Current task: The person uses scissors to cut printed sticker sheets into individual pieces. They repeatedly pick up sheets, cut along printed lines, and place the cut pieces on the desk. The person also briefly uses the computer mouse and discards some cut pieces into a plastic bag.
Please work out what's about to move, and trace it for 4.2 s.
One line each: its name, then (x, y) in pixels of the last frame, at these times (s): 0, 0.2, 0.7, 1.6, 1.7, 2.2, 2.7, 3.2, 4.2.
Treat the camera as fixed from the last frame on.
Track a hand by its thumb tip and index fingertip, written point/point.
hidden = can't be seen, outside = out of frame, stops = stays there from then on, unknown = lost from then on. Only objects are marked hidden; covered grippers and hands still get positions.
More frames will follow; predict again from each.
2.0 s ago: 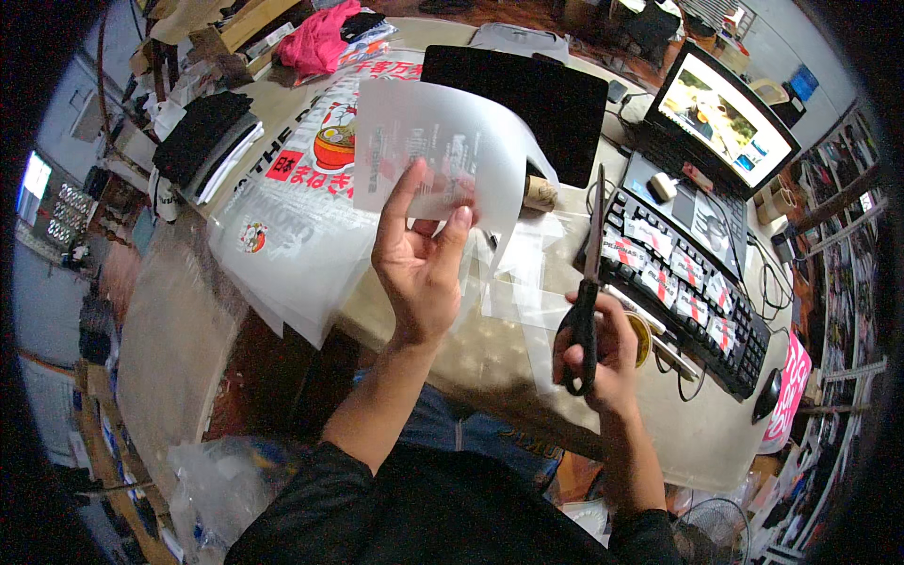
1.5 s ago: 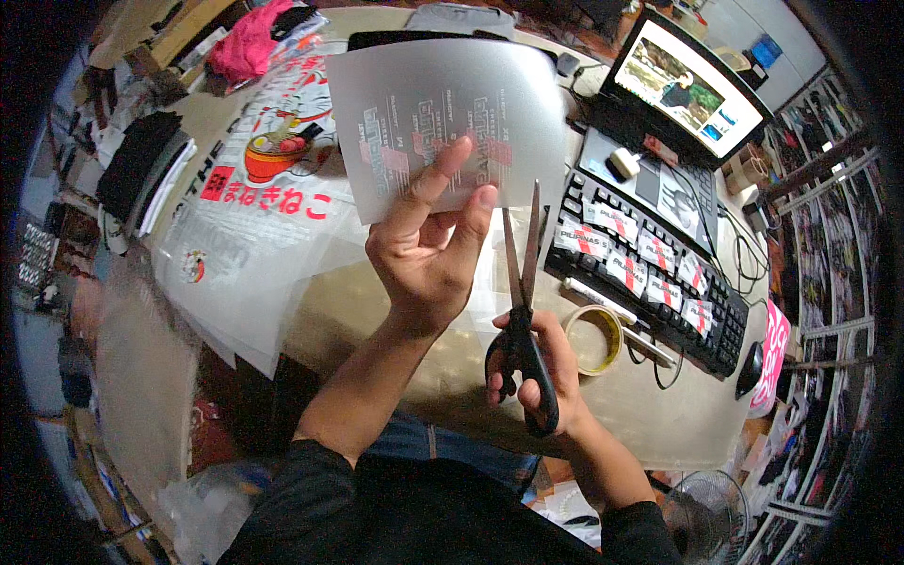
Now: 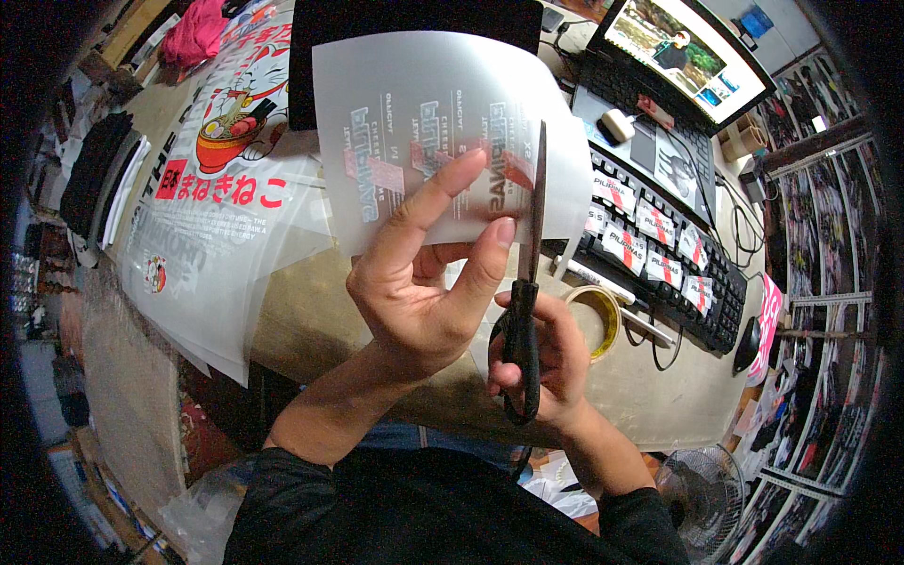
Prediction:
black-handled scissors: (524, 290) (524, 288) (536, 288) (547, 293) (554, 290) (558, 247) (514, 258) (508, 281) (517, 283)
translucent printed sticker sheet: (444, 143) (447, 140) (471, 154) (489, 161) (505, 158) (502, 126) (456, 111) (451, 134) (469, 148)
left hand: (500, 232)/(471, 154) (499, 231)/(476, 155) (518, 247)/(502, 181) (501, 250)/(483, 182) (509, 248)/(496, 191) (494, 188)/(475, 145) (453, 159)/(430, 117) (456, 192)/(423, 120) (481, 223)/(445, 140)
right hand: (489, 375)/(507, 289) (478, 373)/(505, 291) (489, 361)/(518, 291) (532, 371)/(521, 295) (542, 359)/(535, 289) (561, 277)/(551, 225) (496, 309)/(501, 253) (511, 368)/(489, 285) (513, 368)/(495, 288)

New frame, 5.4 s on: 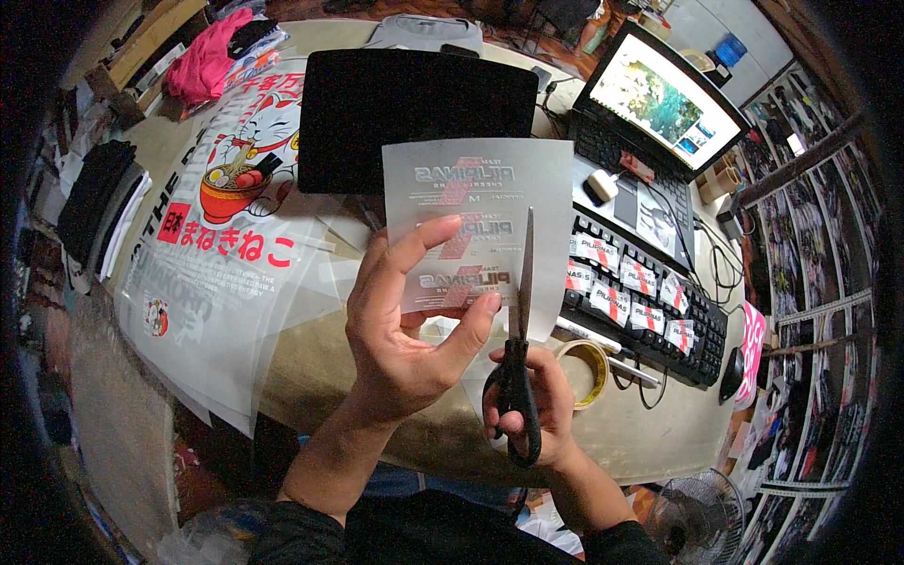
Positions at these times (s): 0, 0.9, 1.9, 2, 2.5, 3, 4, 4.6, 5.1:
black-handled scissors: (516, 346) (529, 330) (515, 319) (503, 319) (442, 354) (470, 372) (473, 395) stops
translucent printed sticker sheet: (475, 229) (494, 237) (486, 248) (471, 249) (377, 304) (293, 277) (417, 161) (447, 165) (459, 180)
left hand: (489, 300)/(456, 221) (504, 309)/(479, 233) (484, 302)/(459, 237) (482, 302)/(453, 241) (393, 347)/(363, 307) (302, 319)/(237, 272) (377, 184)/(351, 125) (395, 189)/(393, 156) (409, 194)/(415, 166)
right hand: (494, 422)/(499, 349) (492, 402)/(509, 340) (490, 355)/(492, 326) (481, 352)/(483, 327) (434, 381)/(430, 366) (486, 412)/(494, 371) (727, 366)/(739, 358) (727, 362)/(743, 356) (728, 357)/(742, 350)

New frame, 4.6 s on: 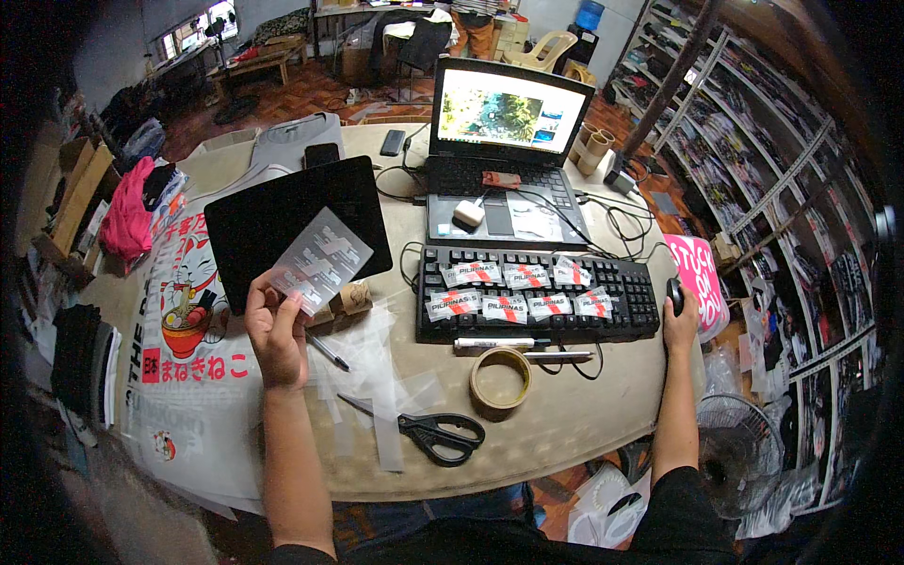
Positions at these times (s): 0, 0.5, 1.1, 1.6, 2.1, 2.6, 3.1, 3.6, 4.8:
translucent printed sticker sheet: (321, 261) (331, 270) (335, 276) (337, 277) (337, 278) stops
left hand: (292, 294)/(282, 270) (301, 294)/(297, 273) (304, 303)/(300, 280) stops

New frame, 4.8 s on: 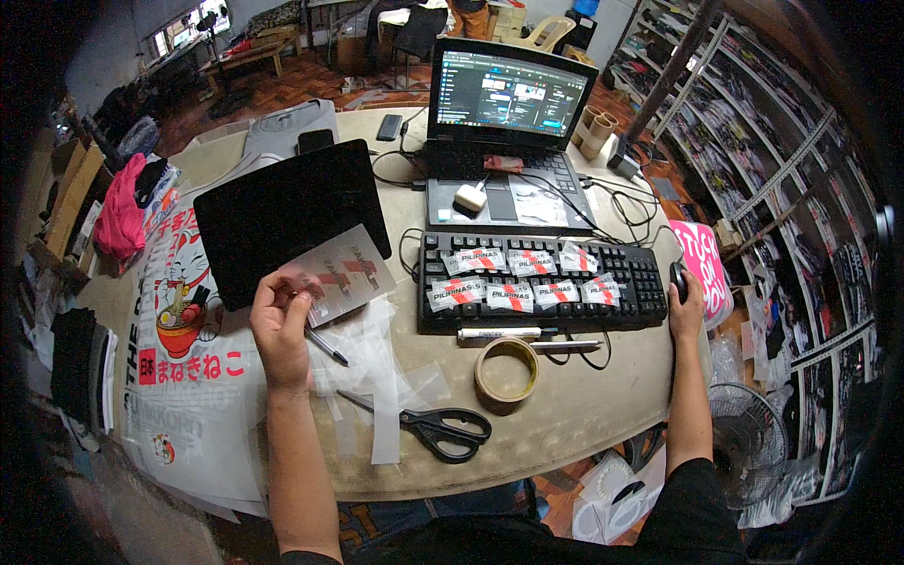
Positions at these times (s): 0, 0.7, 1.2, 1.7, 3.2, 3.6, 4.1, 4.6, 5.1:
black-handled scissors: (417, 421) (417, 421) (417, 421) (417, 421) (417, 421) (419, 420) (418, 413) (430, 409) (522, 373)
translucent printed sticker sheet: (336, 275) (340, 279) (343, 280) (345, 280) (339, 266) (352, 230) (303, 239) (292, 242) (264, 240)
left hand: (304, 296)/(300, 275) (311, 297)/(305, 272) (311, 294)/(305, 270) (313, 298)/(307, 271) (312, 287)/(293, 260) (347, 259)/(324, 232) (300, 266)/(255, 233) (294, 269)/(270, 239) (264, 263)/(239, 240)
right hand: (674, 286)/(686, 272) (674, 286)/(686, 272) (675, 286)/(686, 272) (674, 286)/(686, 271) (680, 279)/(695, 267) (473, 440)/(461, 421) (466, 439)/(461, 416) (444, 445)/(442, 395) (508, 430)/(521, 374)

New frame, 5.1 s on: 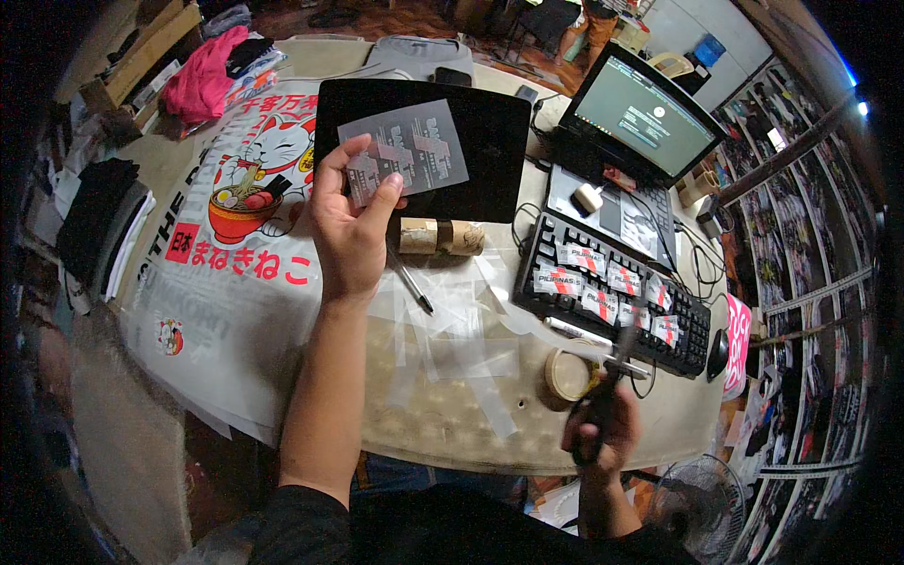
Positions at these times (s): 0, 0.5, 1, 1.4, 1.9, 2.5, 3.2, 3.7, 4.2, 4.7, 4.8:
black-handled scissors: (612, 377) (543, 317) (501, 340) (552, 313) (549, 329) (552, 329) (554, 329) (552, 332) (516, 347) (470, 362) (482, 349)
translucent printed sticker sheet: (404, 153) (407, 154) (356, 138) (465, 182) (511, 225) (519, 235) (519, 234) (519, 232) (469, 263) (408, 318) (403, 299)
left hand: (396, 177)/(372, 141) (396, 181)/(385, 150) (350, 166)/(329, 134) (466, 219)/(452, 175) (503, 268)/(499, 213) (514, 282)/(506, 225) (513, 281)/(504, 222) (514, 280)/(505, 218) (467, 313)/(448, 249) (411, 356)/(389, 303) (397, 332)/(384, 283)
right hand: (575, 426)/(601, 378) (549, 354)/(560, 313) (497, 381)/(509, 337) (560, 352)/(534, 313) (547, 384)/(529, 331) (539, 387)/(535, 328) (545, 387)/(538, 328) (529, 391)/(539, 331) (494, 410)/(507, 346) (455, 412)/(463, 374) (472, 398)/(472, 364)

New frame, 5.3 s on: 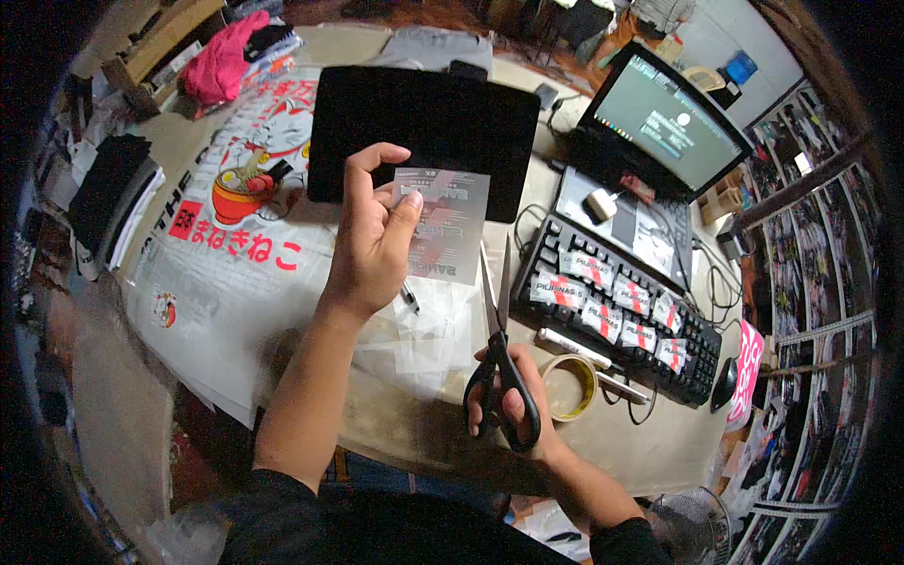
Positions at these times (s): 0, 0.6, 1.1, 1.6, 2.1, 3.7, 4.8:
black-handled scissors: (497, 346) (506, 353) (508, 355) (506, 355) (504, 354) (516, 322) (502, 358)
translucent printed sticker sheet: (441, 225) (462, 240) (471, 251) (465, 246) (463, 245) (479, 264) (459, 215)
left hand: (413, 200)/(400, 159) (475, 274)/(466, 212) (477, 294)/(471, 215) (474, 287)/(466, 207) (470, 286)/(465, 205) (493, 297)/(485, 232) (434, 221)/(421, 173)
right hand: (508, 397)/(481, 359) (492, 413)/(491, 354) (490, 416)/(494, 355) (480, 420)/(492, 359) (471, 418)/(494, 358) (487, 378)/(500, 334) (479, 426)/(493, 360)

